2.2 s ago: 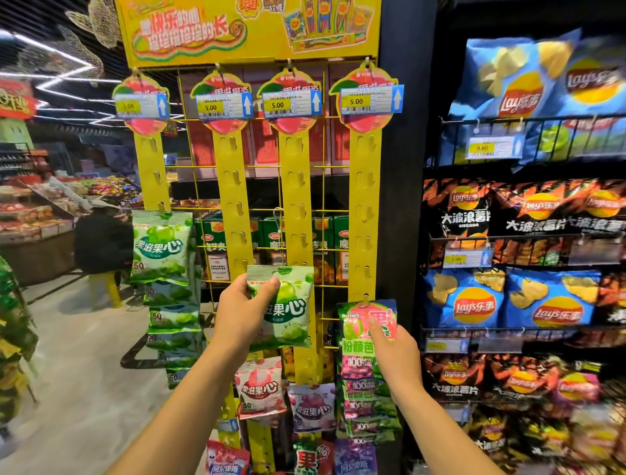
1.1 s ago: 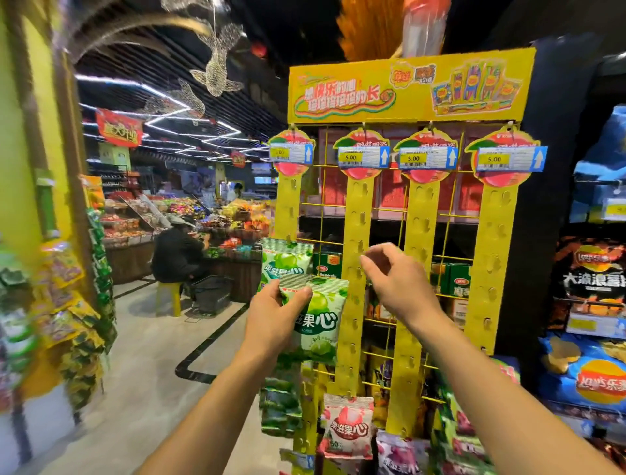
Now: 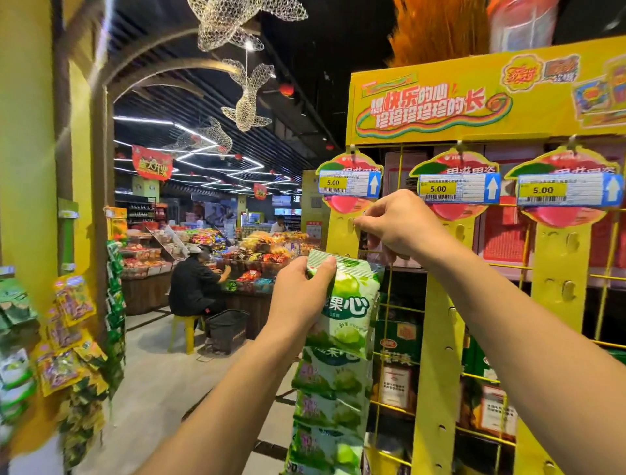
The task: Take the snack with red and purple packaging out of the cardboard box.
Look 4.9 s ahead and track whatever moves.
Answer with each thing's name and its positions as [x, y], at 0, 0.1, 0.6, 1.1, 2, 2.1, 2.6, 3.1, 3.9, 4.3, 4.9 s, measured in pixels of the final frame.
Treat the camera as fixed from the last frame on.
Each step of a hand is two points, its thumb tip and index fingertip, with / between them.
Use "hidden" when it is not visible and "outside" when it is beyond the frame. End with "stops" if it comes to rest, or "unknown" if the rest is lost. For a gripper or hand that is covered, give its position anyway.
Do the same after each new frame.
green apple candy bag: [341, 298] [343, 292] [343, 292] [340, 310] [346, 310] stops
left hand: [336, 250]/[332, 274] [332, 245]/[332, 262] [331, 247]/[325, 273] [331, 265]/[319, 278] [318, 354]/[297, 326] [332, 376]/[311, 357] outside unknown
right hand: [357, 219]/[363, 237] [354, 218]/[361, 236] [353, 219]/[357, 233] [354, 219]/[356, 232] [372, 316]/[389, 285] [405, 354]/[424, 314] outside unknown

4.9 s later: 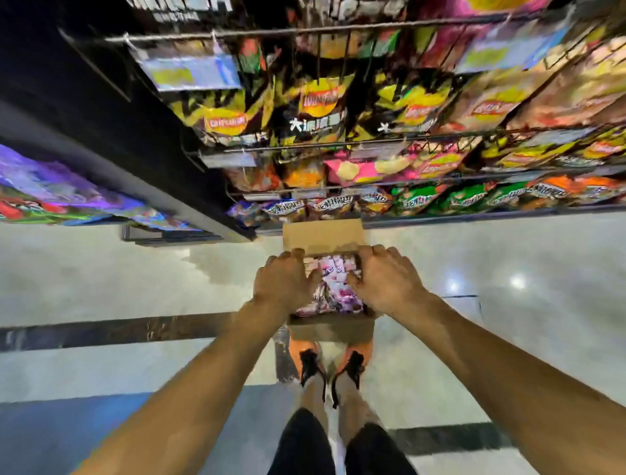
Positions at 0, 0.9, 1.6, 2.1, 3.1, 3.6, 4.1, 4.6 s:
red and white candy bag: hidden [309, 293] [315, 300] [310, 265] hidden hidden hidden hidden
purple grape candy bag: hidden [343, 296] [342, 298] [344, 268] hidden hidden hidden hidden
left hand: [318, 269]/[299, 261] [311, 289]/[296, 284] [309, 293]/[303, 288] [306, 265]/[305, 262] unknown
right hand: [348, 271]/[360, 250] [343, 287]/[357, 288] [343, 294]/[348, 292] [350, 267]/[347, 264] unknown

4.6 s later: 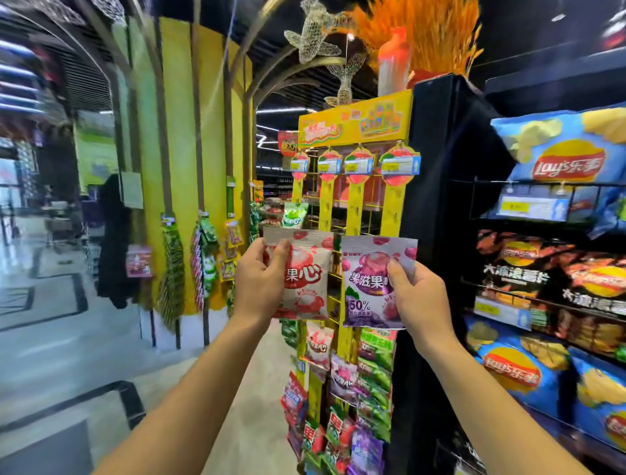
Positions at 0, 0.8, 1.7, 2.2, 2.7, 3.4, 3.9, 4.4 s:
red and white candy bag: [298, 273] [221, 280] [285, 272] [296, 291] [295, 301] [295, 305] [296, 322] [306, 322]
purple grape candy bag: [377, 282] [274, 284] [324, 281] [326, 323] [333, 348] [332, 359] stops
left hand: [278, 239]/[277, 256] [212, 256]/[213, 263] [283, 253]/[283, 260] [296, 275]/[297, 280] [295, 285]/[296, 290] [295, 289]/[296, 294] [297, 306]/[299, 309] [308, 303]/[310, 308]
right hand: [384, 260]/[374, 265] [278, 266]/[275, 273] [332, 268]/[328, 271] [336, 315]/[332, 316] [345, 336]/[341, 342] [343, 349]/[344, 353] [327, 360]/[355, 368] [317, 274]/[328, 276]

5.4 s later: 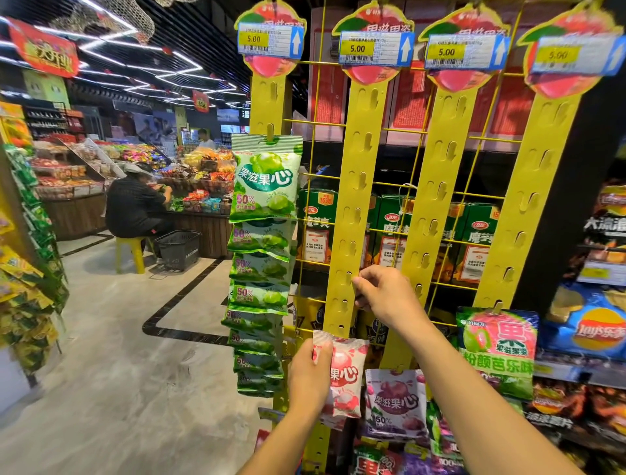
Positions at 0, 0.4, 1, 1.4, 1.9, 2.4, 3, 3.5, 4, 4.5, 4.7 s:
red and white candy bag: [338, 374] [340, 373] [340, 355] [341, 363] [340, 363] [339, 359] [336, 369] stops
left hand: [327, 340]/[328, 354] [329, 339]/[332, 348] [331, 320]/[330, 340] [332, 325]/[330, 347] [330, 325]/[329, 345] [329, 320]/[327, 344] [328, 330]/[328, 352] [326, 340]/[314, 337] [323, 351]/[297, 328] [398, 442]/[374, 390] outside/[449, 426]
right hand: [353, 276]/[353, 285] [354, 276]/[353, 284] [353, 275]/[352, 284] [353, 275]/[352, 283] [353, 275]/[351, 283] [353, 276]/[352, 287] [353, 276]/[353, 286] [350, 276]/[350, 284] [353, 322]/[367, 307] [441, 446]/[465, 413] outside/[556, 463]

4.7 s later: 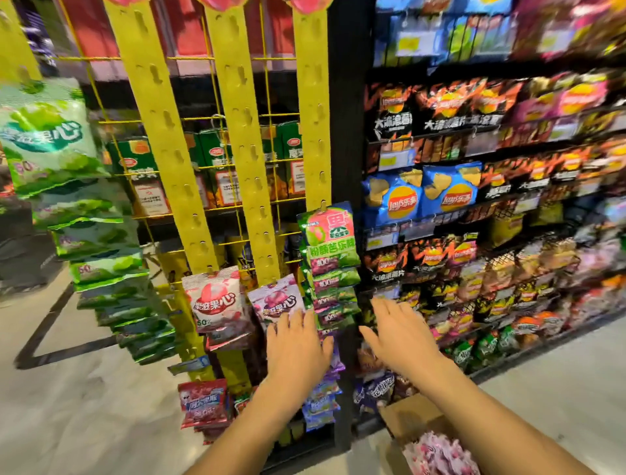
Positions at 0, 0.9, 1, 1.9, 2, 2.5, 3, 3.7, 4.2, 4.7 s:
red and white candy bag: hidden hidden hidden hidden hidden [440, 473] [440, 473] [443, 471] [442, 473] [442, 439]
purple grape candy bag: hidden hidden hidden hidden hidden [467, 450] [465, 469] [465, 474] outside [458, 453]
left hand: [331, 332]/[309, 304] [472, 335]/[447, 323] [468, 339]/[445, 328] [473, 417]/[452, 415] [470, 427]/[449, 423] [454, 473]/[438, 466] outside outside outside [439, 454]/[436, 450]
right hand: [360, 323]/[374, 296] [498, 333]/[502, 319] [495, 338]/[498, 324] [495, 410]/[490, 401] [491, 419]/[484, 407] [469, 459]/[468, 450] [462, 466]/[468, 455] [464, 467]/[465, 454] [468, 473]/[463, 465] [466, 454]/[463, 450]

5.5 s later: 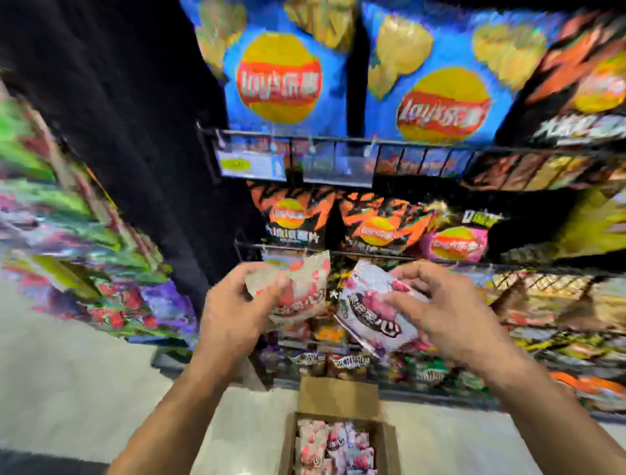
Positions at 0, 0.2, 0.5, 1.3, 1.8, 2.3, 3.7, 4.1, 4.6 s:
red and white candy bag: [291, 290] [231, 192] hidden hidden hidden hidden outside outside outside
purple grape candy bag: [377, 311] [391, 232] outside hidden hidden hidden outside outside outside
left hand: [283, 271]/[278, 266] [225, 149]/[213, 145] unknown
right hand: [386, 293]/[393, 280] [408, 188]/[413, 160] unknown

